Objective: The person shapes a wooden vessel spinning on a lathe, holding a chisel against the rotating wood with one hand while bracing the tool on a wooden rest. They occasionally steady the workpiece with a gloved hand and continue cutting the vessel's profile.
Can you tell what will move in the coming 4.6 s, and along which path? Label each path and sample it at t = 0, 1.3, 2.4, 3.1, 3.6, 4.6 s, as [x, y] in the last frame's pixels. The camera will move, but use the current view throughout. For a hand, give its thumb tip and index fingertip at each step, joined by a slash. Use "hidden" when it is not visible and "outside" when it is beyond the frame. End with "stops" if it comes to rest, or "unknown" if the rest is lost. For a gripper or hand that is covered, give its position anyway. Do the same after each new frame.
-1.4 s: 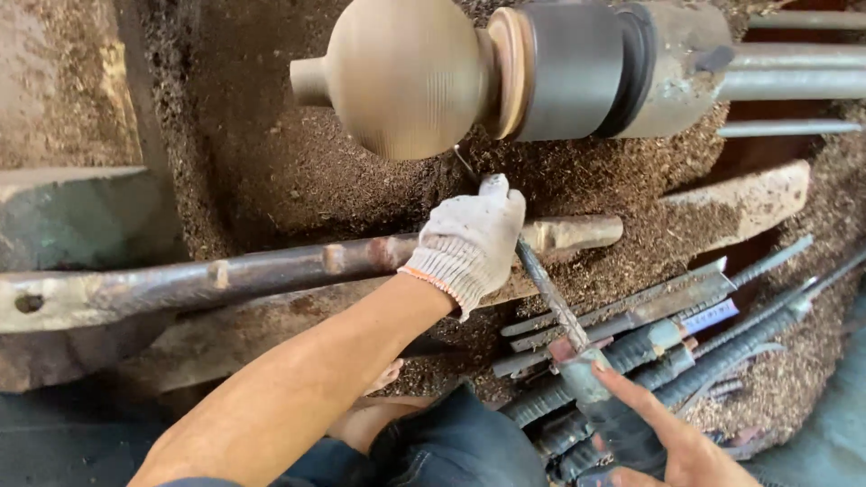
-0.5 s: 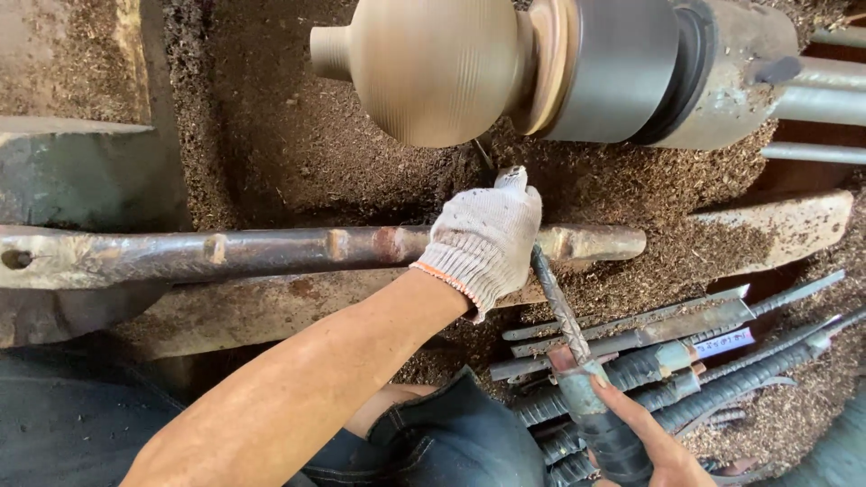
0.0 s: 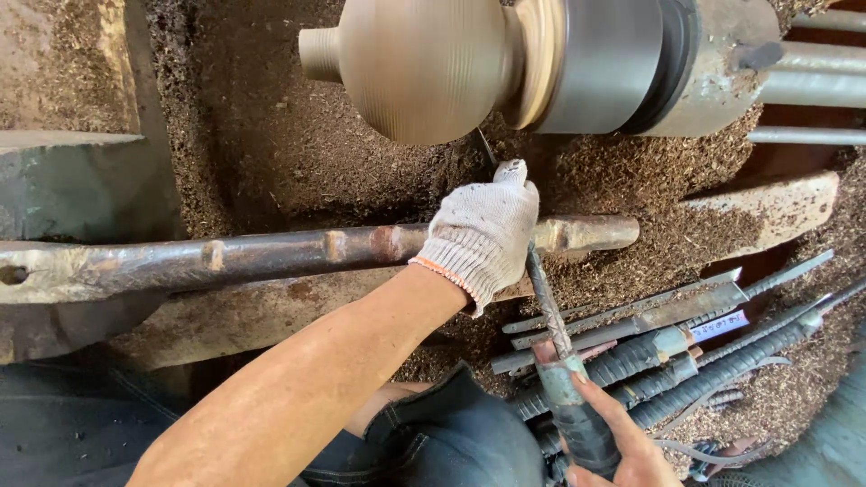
long chisel with bent tip and black-wrapped handle: [571, 396] [590, 391] [560, 395] [558, 395] [557, 393] [551, 385]
right hand: [566, 465]/[576, 386] [603, 465]/[592, 375] [557, 463]/[562, 379] [558, 469]/[563, 378] [559, 469]/[565, 373] [550, 465]/[559, 370]

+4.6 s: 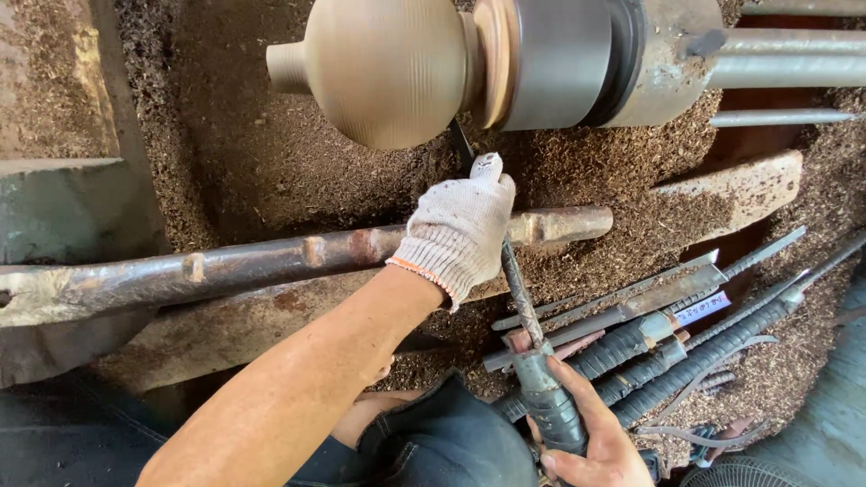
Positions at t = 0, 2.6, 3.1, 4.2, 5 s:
long chisel with bent tip and black-wrapped handle: [541, 383] [640, 476] [757, 441] [750, 333] [750, 333]
long hook chisel with taped handle and metal ferrule: [644, 368] [644, 368] [644, 368] [664, 362] [524, 407]
long notched tool rest bar: [265, 260] [265, 260] [319, 197] [328, 246] [280, 217]
left hand: [488, 247]/[491, 212] [381, 139]/outside [318, 212]/[296, 127] [352, 248]/[331, 174] [398, 244]/[397, 177]
right hand: [547, 463]/[551, 367] outside/[657, 456] [738, 473]/[744, 419] [564, 418]/[592, 405] [518, 466]/[544, 391]

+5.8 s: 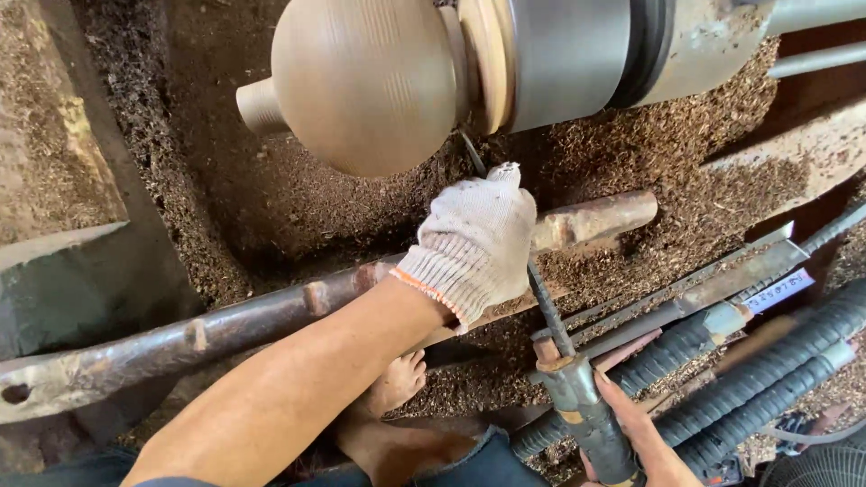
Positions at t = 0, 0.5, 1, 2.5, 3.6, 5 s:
left hand: [501, 268]/[497, 232] [505, 261]/[499, 225] [504, 266]/[500, 228] [509, 266]/[509, 229] [513, 265]/[505, 231] [521, 263]/[509, 230]
right hand: [595, 474]/[604, 383] [578, 470]/[595, 372] [583, 465]/[598, 370] [581, 458]/[601, 367] [588, 469]/[603, 368] [612, 459]/[613, 363]

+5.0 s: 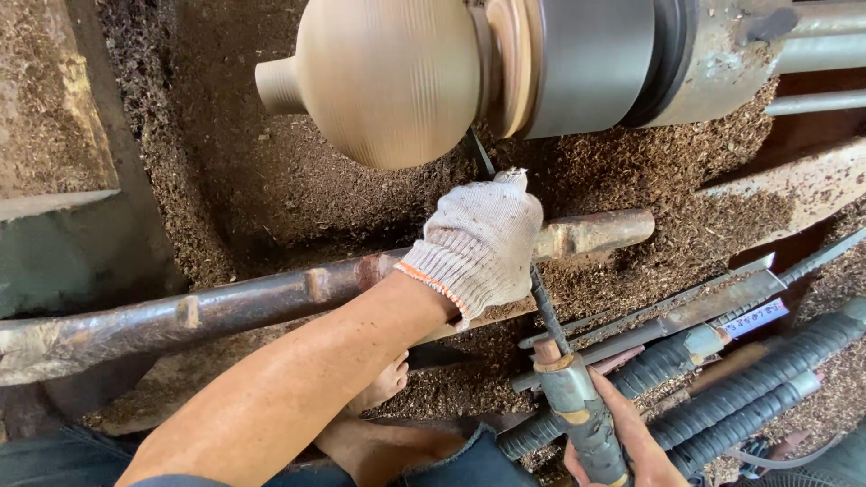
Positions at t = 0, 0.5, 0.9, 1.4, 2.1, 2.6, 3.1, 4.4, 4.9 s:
long hook chisel with taped handle and metal ferrule: [575, 403] [568, 405] [571, 428] [610, 430] [598, 405] [596, 405] [602, 404] stops
left hand: [516, 268]/[507, 234] [515, 273]/[508, 230] [512, 250]/[540, 186] [516, 253]/[520, 222] [510, 263]/[510, 231] [511, 264]/[506, 232] [514, 260]/[508, 231] stops
right hand: [583, 471]/[593, 377] [563, 462]/[594, 376] [608, 415]/[583, 412] [634, 429]/[595, 424] [584, 473]/[622, 380] [584, 469]/[624, 377] [590, 470]/[627, 379] [601, 465]/[628, 378] [598, 459]/[629, 379]

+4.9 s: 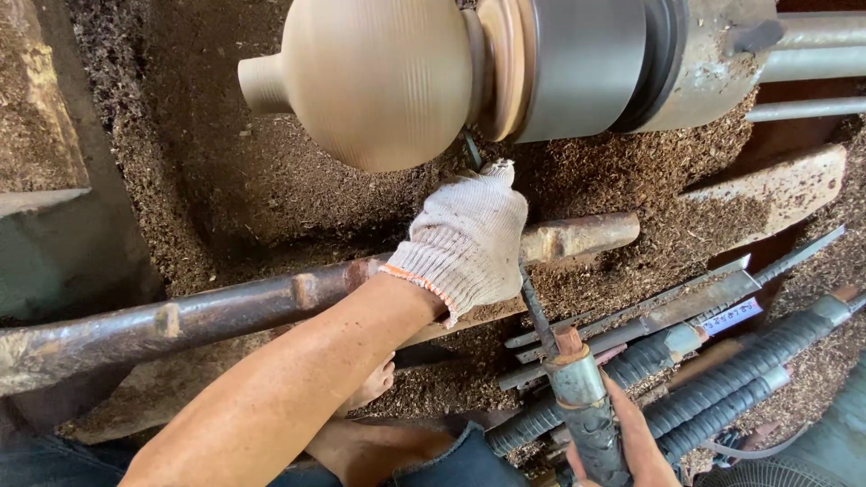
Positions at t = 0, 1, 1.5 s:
long hook chisel with taped handle and metal ferrule: [585, 403] [582, 420] [550, 399]
long notched tool rest bar: [264, 300] [255, 317] [262, 310]
left hand: [500, 260]/[494, 237] [489, 292]/[477, 263] [481, 271]/[479, 239]
right hand: [577, 457]/[607, 378] [587, 459]/[589, 390] [536, 471]/[568, 375]

